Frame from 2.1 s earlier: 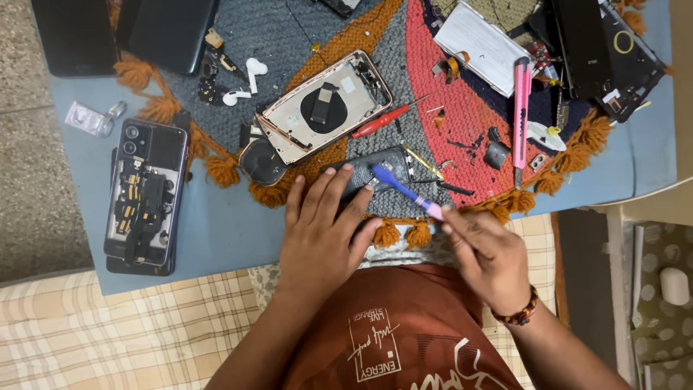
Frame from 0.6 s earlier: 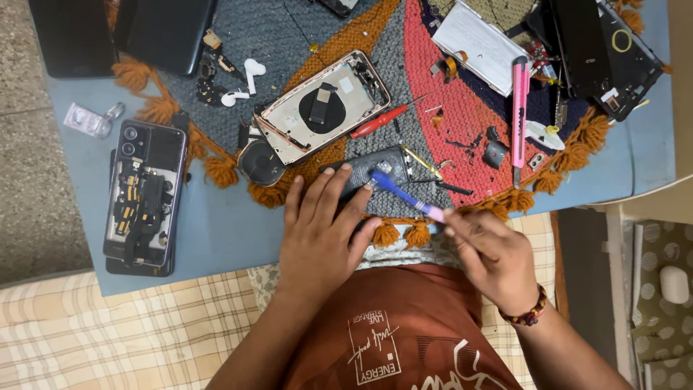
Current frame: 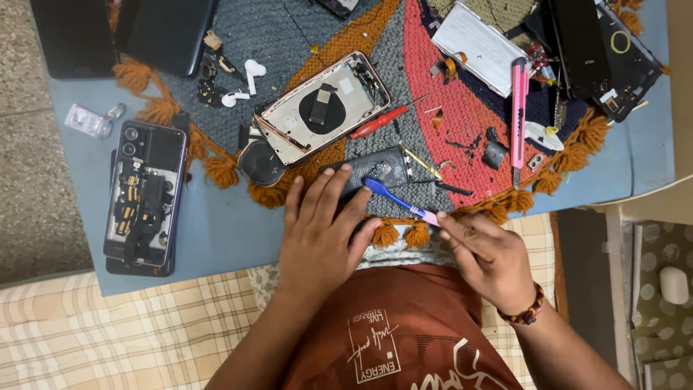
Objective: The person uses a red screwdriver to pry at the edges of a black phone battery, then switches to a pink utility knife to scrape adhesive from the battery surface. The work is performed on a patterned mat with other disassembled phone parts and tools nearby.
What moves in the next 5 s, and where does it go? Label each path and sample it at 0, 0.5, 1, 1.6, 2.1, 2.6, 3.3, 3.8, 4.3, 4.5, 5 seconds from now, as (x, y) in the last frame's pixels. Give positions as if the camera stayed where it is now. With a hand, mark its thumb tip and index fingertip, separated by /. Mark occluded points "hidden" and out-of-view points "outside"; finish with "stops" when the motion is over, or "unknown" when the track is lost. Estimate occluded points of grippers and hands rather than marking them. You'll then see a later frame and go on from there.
blue and pink toothbrush: (428, 217) (434, 205) (434, 202) (437, 200) (433, 209) (428, 215) (496, 153) (515, 139) (529, 135) (537, 124) (530, 126)
left hand: (377, 222)/(365, 192) (376, 222)/(365, 191) (376, 222)/(364, 191) (375, 221)/(364, 191) (376, 221)/(364, 189) (374, 220)/(363, 189) (373, 221)/(365, 190) (369, 219)/(364, 193) (377, 200)/(377, 175) stops
right hand: (452, 239)/(441, 217) (456, 228)/(451, 208) (457, 225)/(452, 205) (459, 221)/(456, 204) (457, 229)/(452, 210) (450, 234)/(445, 216) (520, 181)/(526, 168) (543, 162)/(547, 157) (517, 154)/(533, 143) (512, 154)/(534, 137) (513, 149)/(536, 125)

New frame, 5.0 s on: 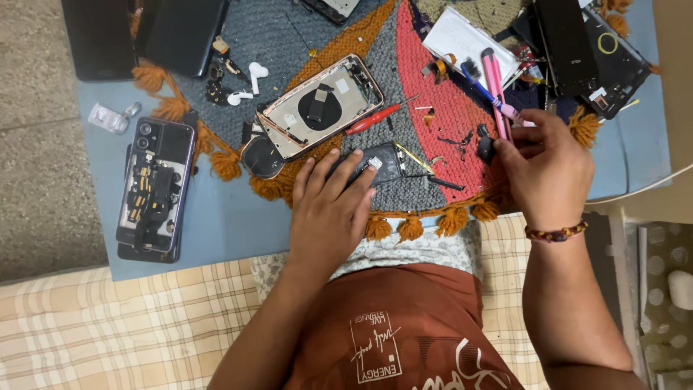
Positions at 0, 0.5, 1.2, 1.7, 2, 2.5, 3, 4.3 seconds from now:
blue and pink toothbrush: (509, 112) (506, 97) stops
pink utility knife: (497, 102) (500, 116) (550, 169) (439, 229) (431, 226) (422, 222) stops
small silver metal plate: (375, 164) (374, 165) (375, 164) (373, 153) stops
left hand: (371, 193)/(371, 169) (370, 196)/(371, 170) (369, 192)/(371, 169) (369, 185)/(370, 160) (370, 183)/(371, 158) (368, 179)/(368, 156) stops
right hand: (502, 142)/(523, 118) (507, 145)/(521, 119) (482, 158)/(501, 158) (397, 201)/(403, 196) (394, 198)/(399, 194) (390, 199)/(393, 192) stops

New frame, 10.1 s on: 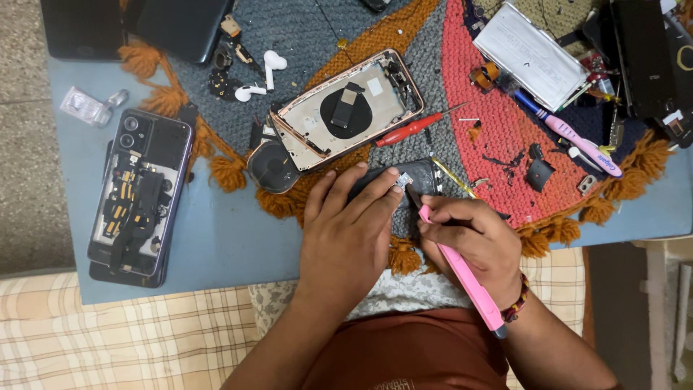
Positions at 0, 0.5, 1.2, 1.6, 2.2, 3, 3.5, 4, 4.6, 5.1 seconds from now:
pink utility knife: (461, 268) (456, 269) (463, 268) (463, 271) (464, 285) (460, 285) (466, 286) (466, 286) (464, 286) (486, 271)
small silver metal plate: (403, 181) (403, 181) (403, 182) (404, 187) (405, 195) stops
right hand: (418, 234)/(423, 230) (416, 234)/(423, 233) (418, 227)/(427, 225) (419, 231)/(427, 229) (419, 250)/(427, 250) (414, 249)/(423, 250) (416, 247)/(426, 250) (417, 247)/(427, 251) (414, 244)/(427, 251) (427, 232)/(441, 230)

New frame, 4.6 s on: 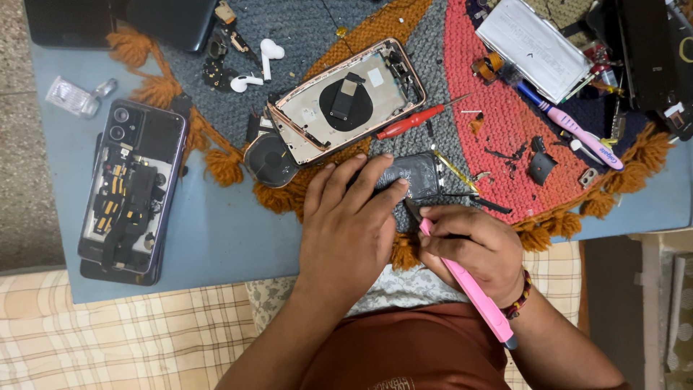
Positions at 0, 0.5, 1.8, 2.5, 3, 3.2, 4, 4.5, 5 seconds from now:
pink utility knife: (467, 281) (490, 266) (469, 281) (468, 280) (472, 278) (475, 279) (467, 281) (509, 265) (506, 265)
right hand: (415, 239)/(430, 246) (429, 227)/(443, 224) (417, 243)/(431, 244) (417, 240)/(429, 240) (419, 238)/(430, 237) (421, 238)/(434, 238) (418, 243)/(429, 244) (447, 219)/(459, 223) (443, 218)/(458, 223)

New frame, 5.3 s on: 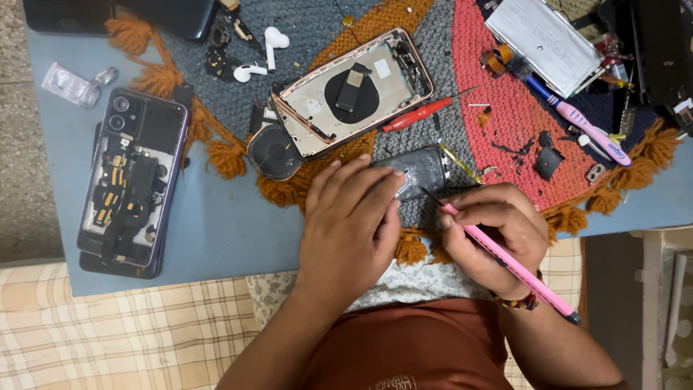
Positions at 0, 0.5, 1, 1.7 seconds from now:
pink utility knife: (506, 259) (502, 254) (492, 254) (490, 260)
left hand: (392, 204)/(398, 173) (392, 208)/(401, 177) (403, 209)/(402, 177) (397, 208)/(408, 163)
right hand: (444, 218)/(460, 219) (442, 214)/(460, 211) (434, 220)/(454, 212) (428, 227)/(447, 219)

